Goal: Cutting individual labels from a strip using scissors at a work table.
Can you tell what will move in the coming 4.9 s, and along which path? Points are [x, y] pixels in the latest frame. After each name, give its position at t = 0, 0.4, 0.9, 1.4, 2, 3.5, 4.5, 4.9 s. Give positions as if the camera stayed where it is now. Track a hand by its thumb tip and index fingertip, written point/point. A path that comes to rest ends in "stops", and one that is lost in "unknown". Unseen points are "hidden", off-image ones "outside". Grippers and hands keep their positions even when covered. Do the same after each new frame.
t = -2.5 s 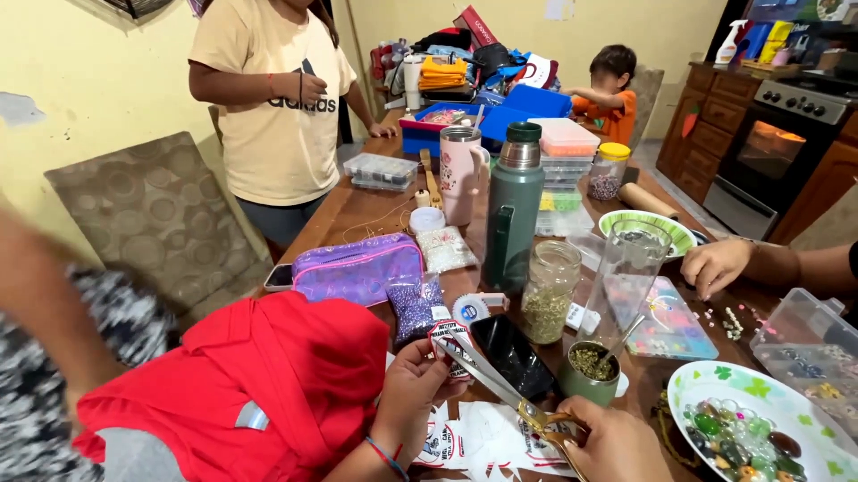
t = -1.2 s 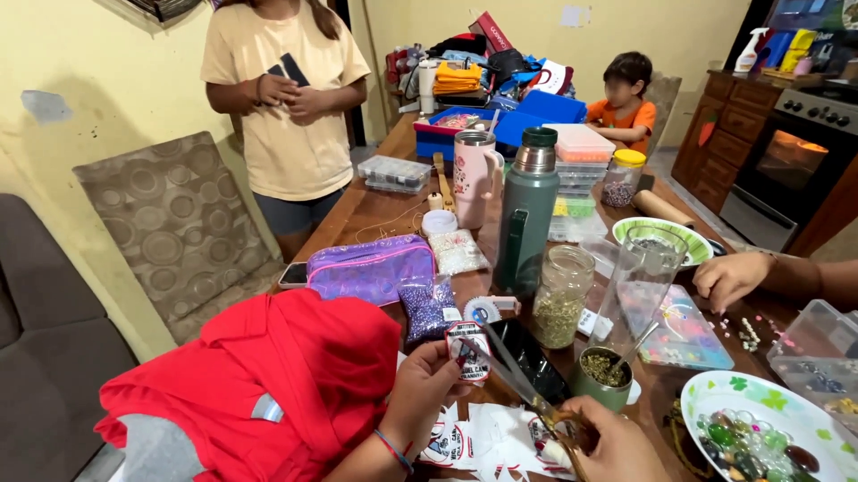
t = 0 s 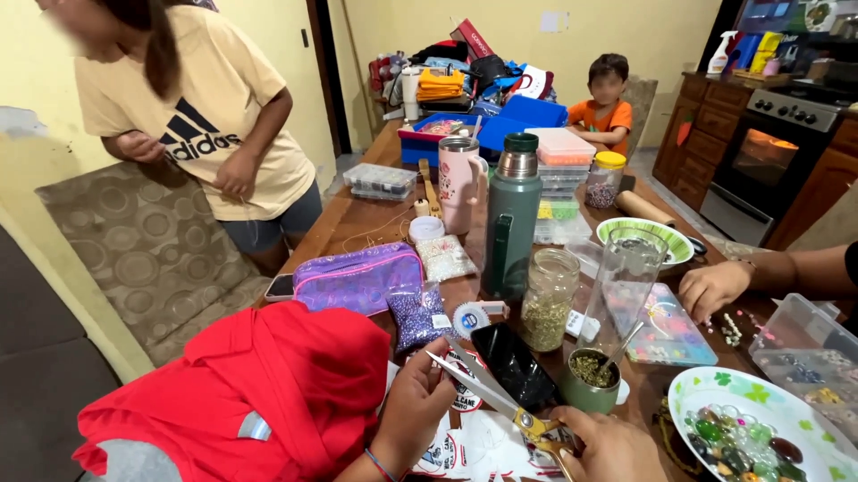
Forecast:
gold-handled metal scissors: [517, 415] [521, 423] [541, 408] [548, 395] [545, 393] [548, 389] [549, 393] [550, 397]
red and white shield label: [461, 382] [464, 386] [462, 370] [467, 364] [476, 375] [443, 364] [429, 367] [424, 368]
left hand: [458, 376]/[460, 336] [458, 381]/[467, 345] [455, 373]/[462, 362] [457, 368]/[459, 366] [466, 376]/[463, 376] [421, 346]/[425, 347] [422, 374]/[413, 343] [432, 463]/[413, 410]
right hand: [565, 453]/[554, 417] [572, 462]/[557, 428] [544, 449]/[547, 445] [546, 443]/[538, 445] [546, 444]/[537, 441] [550, 435]/[536, 433] [547, 439]/[535, 435] [551, 445]/[539, 436]

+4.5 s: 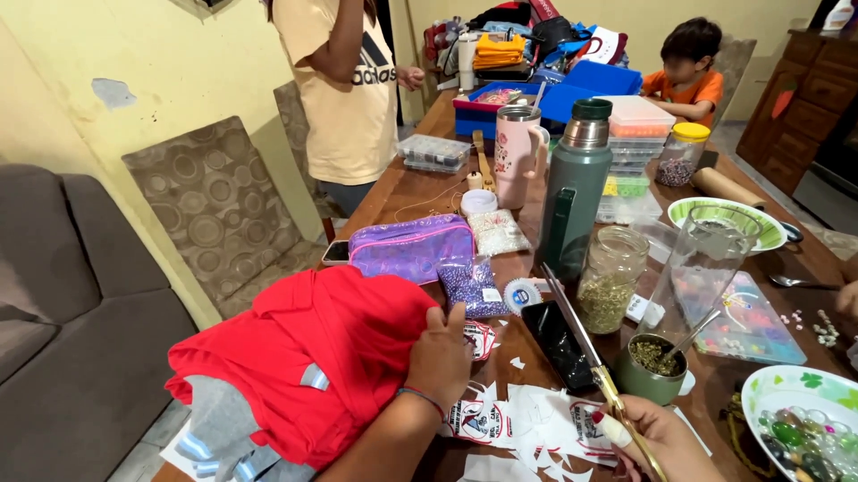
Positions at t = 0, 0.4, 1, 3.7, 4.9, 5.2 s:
gold-handled metal scissors: [602, 376] [603, 380] [583, 390] [631, 474] [630, 480] [622, 476]
red and white shield label: [477, 420] [486, 420] [498, 405] [516, 435] [546, 442] [554, 449]
white strip of printed labels: [550, 422] [551, 422] [549, 413] [600, 438] [612, 439] [620, 443]
left hand: [470, 346]/[462, 315] [477, 431]/[459, 380] [489, 397]/[503, 385] [520, 418]/[540, 401] [551, 423]/[544, 390] [561, 434]/[538, 401]
right hand: [597, 422]/[584, 417] [601, 428]/[588, 418] [585, 434]/[575, 426] outside outside outside

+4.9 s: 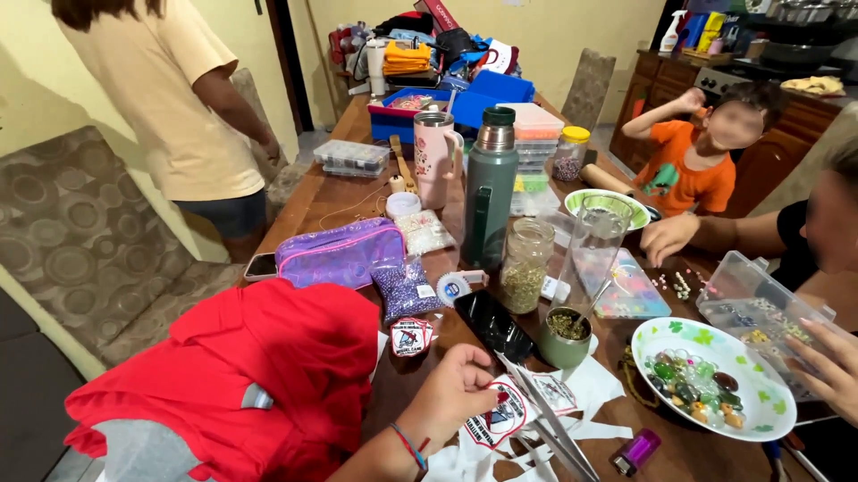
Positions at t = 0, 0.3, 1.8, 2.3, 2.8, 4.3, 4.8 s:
gold-handled metal scissors: [560, 435] [554, 433] [550, 433] [548, 433] [544, 433] hidden [532, 384]
red and white shield label: [496, 412] [503, 418] [505, 430] [507, 434] [504, 434] [496, 434] [457, 370]
white strip of printed labels: [547, 399] [553, 401] [553, 399] [553, 401] [549, 401] [546, 403] [504, 428]
left hand: [497, 396]/[488, 368] [506, 404]/[484, 378] [526, 418]/[522, 419] [529, 419]/[522, 425] [526, 423]/[518, 427] [514, 418]/[508, 428] [459, 346]/[463, 366]
right hand: [818, 357]/[792, 328] [821, 358]/[796, 327] [799, 373]/[794, 325] [797, 369]/[792, 327] [793, 373]/[782, 346] unknown

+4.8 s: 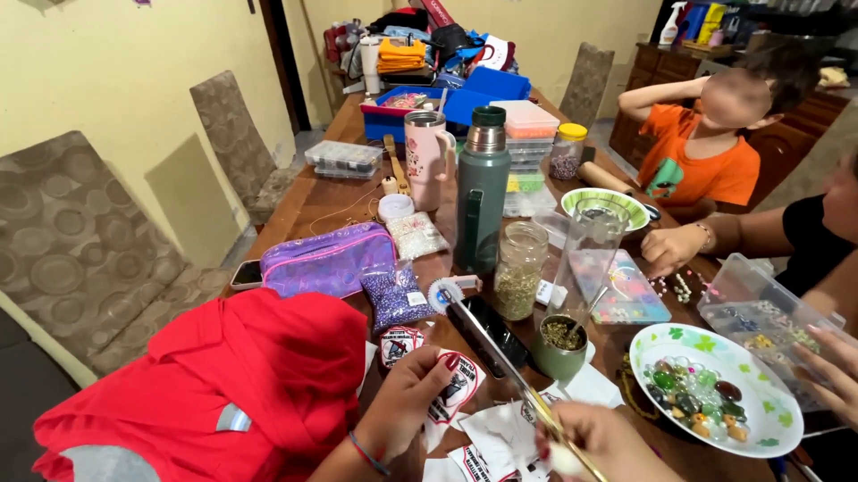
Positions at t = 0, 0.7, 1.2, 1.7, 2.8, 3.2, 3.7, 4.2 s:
gold-handled metal scissors: [531, 398] [550, 369] [563, 360] [572, 352] [576, 366] [553, 372] [505, 379] [494, 400]
red and white shield label: [452, 384] [514, 400] [516, 392] [526, 380] [518, 390] [488, 400] [428, 354] [436, 372]
left hand: [454, 360]/[458, 380] [489, 429]/[475, 414] outside outside [533, 406]/[537, 374] [497, 411]/[498, 381] [440, 359]/[445, 351] [459, 369]/[457, 362]
right hand: [537, 460]/[544, 450] [530, 407]/[538, 376] [534, 395]/[542, 372] [541, 385]/[550, 357] [527, 393]/[536, 376] [516, 413]/[516, 390] [516, 426]/[504, 389] [494, 453]/[480, 416]

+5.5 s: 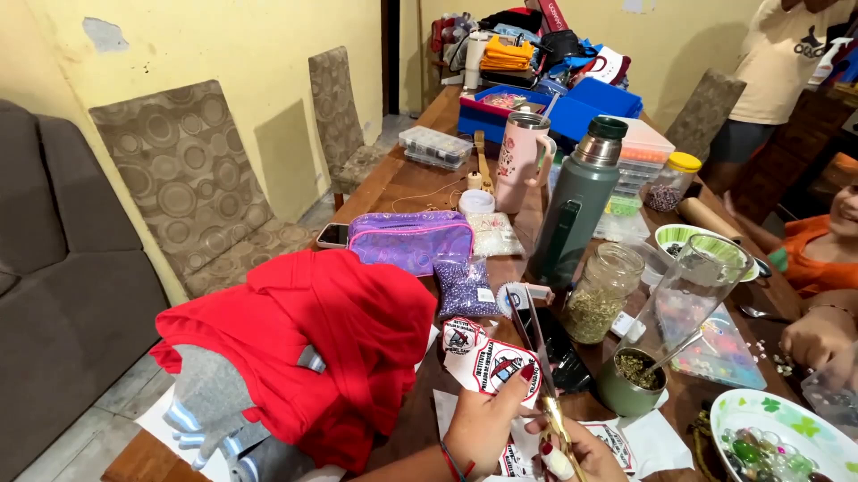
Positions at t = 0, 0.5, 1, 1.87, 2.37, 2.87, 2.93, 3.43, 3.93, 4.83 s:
red and white shield label: [507, 371] [505, 371] [506, 371] [502, 370] [501, 373] [498, 362] [497, 361] [496, 360] [495, 359] [523, 381]
left hand: [523, 374]/[526, 363] [526, 372]/[539, 368] [523, 375]/[528, 372] [522, 371]/[525, 371] [523, 366]/[523, 372] [523, 366]/[525, 373] [523, 366]/[524, 373] [519, 362]/[531, 390] [517, 364]/[521, 374] [529, 395]/[527, 402]
right hand: [547, 451]/[538, 408] [552, 452]/[540, 436] [557, 457]/[548, 442] [551, 459]/[541, 438] [555, 463]/[543, 441] [557, 452]/[548, 443] stops

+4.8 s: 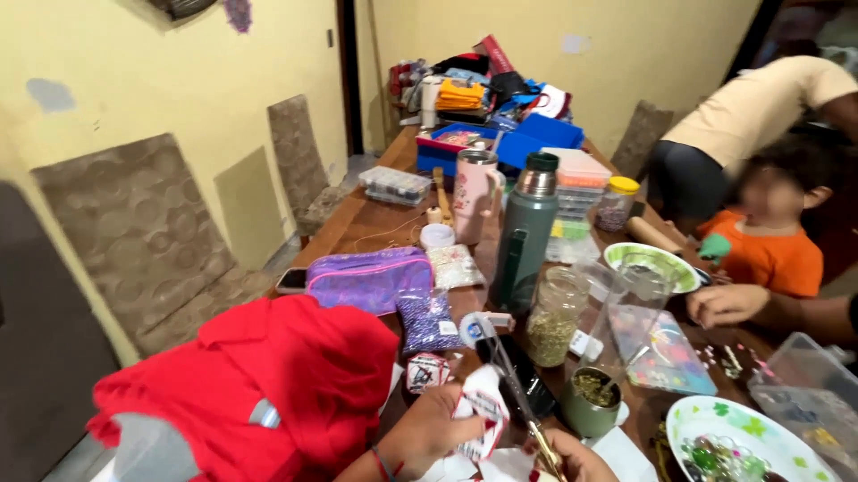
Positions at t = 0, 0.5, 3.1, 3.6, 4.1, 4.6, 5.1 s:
gold-handled metal scissors: [531, 424] [580, 439] hidden [523, 434] [524, 433] stops
red and white shield label: [481, 412] [521, 466] [464, 394] [464, 388] [465, 386] [470, 392] [473, 389]
left hand: [489, 426]/[486, 434] [519, 476]/[508, 462] [475, 394]/[485, 383] [478, 389]/[481, 380] [477, 388]/[482, 384] [481, 395]/[484, 390] [480, 398]/[485, 390]
right hand: [536, 466]/[525, 447] [548, 445]/[553, 443] unknown

